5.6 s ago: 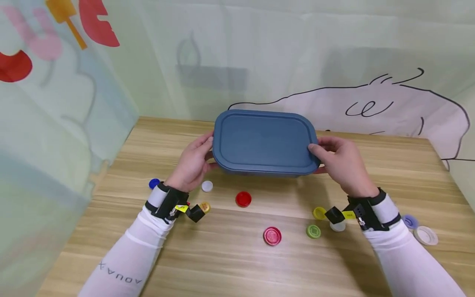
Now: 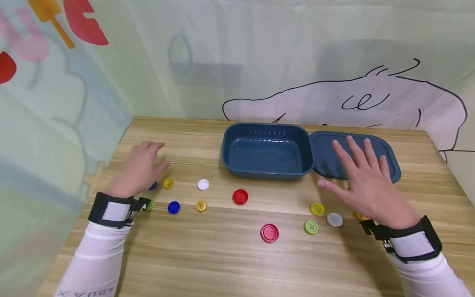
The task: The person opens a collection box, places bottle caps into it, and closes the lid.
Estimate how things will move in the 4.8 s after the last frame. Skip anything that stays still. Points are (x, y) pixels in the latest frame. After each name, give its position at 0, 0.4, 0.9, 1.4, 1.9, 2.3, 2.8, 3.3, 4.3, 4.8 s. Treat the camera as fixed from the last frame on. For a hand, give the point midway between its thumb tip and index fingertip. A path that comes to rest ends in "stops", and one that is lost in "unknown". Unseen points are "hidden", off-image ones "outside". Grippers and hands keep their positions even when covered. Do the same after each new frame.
dark blue bottle cap: (152, 185) (152, 185) (154, 176) (197, 146) (246, 152) (247, 158) stops
green bottle cap: (150, 205) (150, 205) (150, 205) (150, 205) (150, 205) (150, 205) (150, 205) (150, 205) (150, 202) (158, 184)
left hand: (174, 153) (164, 176) (164, 179) (210, 149) (255, 154) (257, 157) (238, 148) (179, 170) (161, 205) (169, 186)

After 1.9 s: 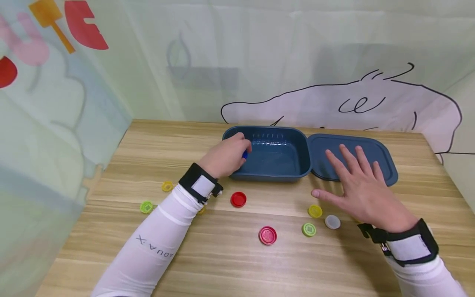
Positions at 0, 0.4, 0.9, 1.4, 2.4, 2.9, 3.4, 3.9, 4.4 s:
green bottle cap: (146, 207) (146, 207) (146, 207) (146, 207) (148, 204) (157, 186) (196, 158) (246, 151) (264, 163)
left hand: (252, 157) (255, 159) (236, 151) (177, 173) (160, 207) (168, 188) (206, 163) (254, 155) (272, 161)

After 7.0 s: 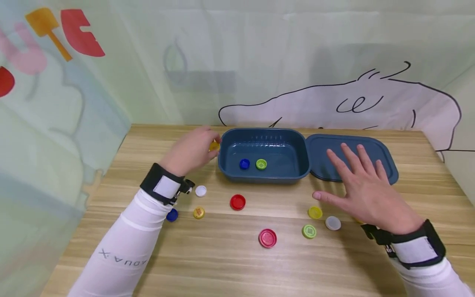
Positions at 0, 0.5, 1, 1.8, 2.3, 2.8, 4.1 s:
yellow bottle cap: (215, 145) (240, 142) (240, 153) stops
dark blue bottle cap: (172, 215) (172, 215) (172, 215) (172, 215) (171, 215) (173, 204) (255, 164)
left hand: (225, 149) (247, 145) (242, 143) (192, 177) (185, 212) (186, 207) (264, 166)

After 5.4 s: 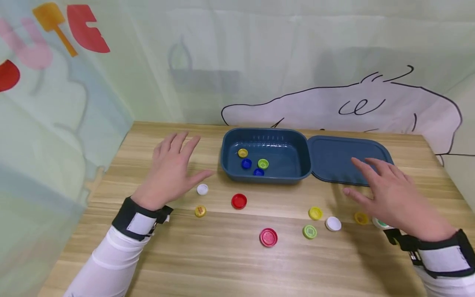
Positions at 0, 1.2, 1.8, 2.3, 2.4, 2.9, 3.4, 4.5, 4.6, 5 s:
small white bottle cap: hidden (381, 202) (339, 166) (291, 164) (287, 166) (280, 172) stops
lavender blue bottle cap: hidden hidden hidden (404, 218) (404, 218) (404, 218) hidden (403, 214) (403, 213) (400, 206)
right hand: (351, 175) (376, 201) (336, 169) (290, 166) (286, 167) (291, 166) (338, 170) (393, 212) (394, 213) (392, 205)

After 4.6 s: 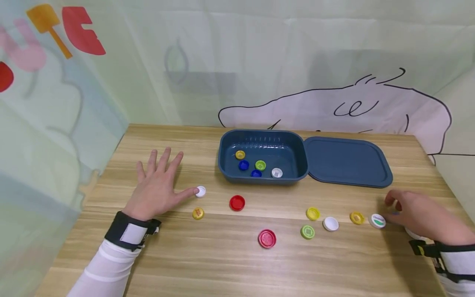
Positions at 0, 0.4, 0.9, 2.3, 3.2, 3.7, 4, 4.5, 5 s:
lavender blue bottle cap: (397, 212) (394, 205) (344, 158) (275, 162) stops
large white bottle cap: (413, 232) (413, 232) (413, 232) (413, 232) (413, 232) (415, 229) (412, 222) (364, 167) (299, 147)
right hand: (389, 211) (387, 203) (338, 160) (316, 155) (404, 209) (406, 228) (406, 220) (361, 173) (298, 151)

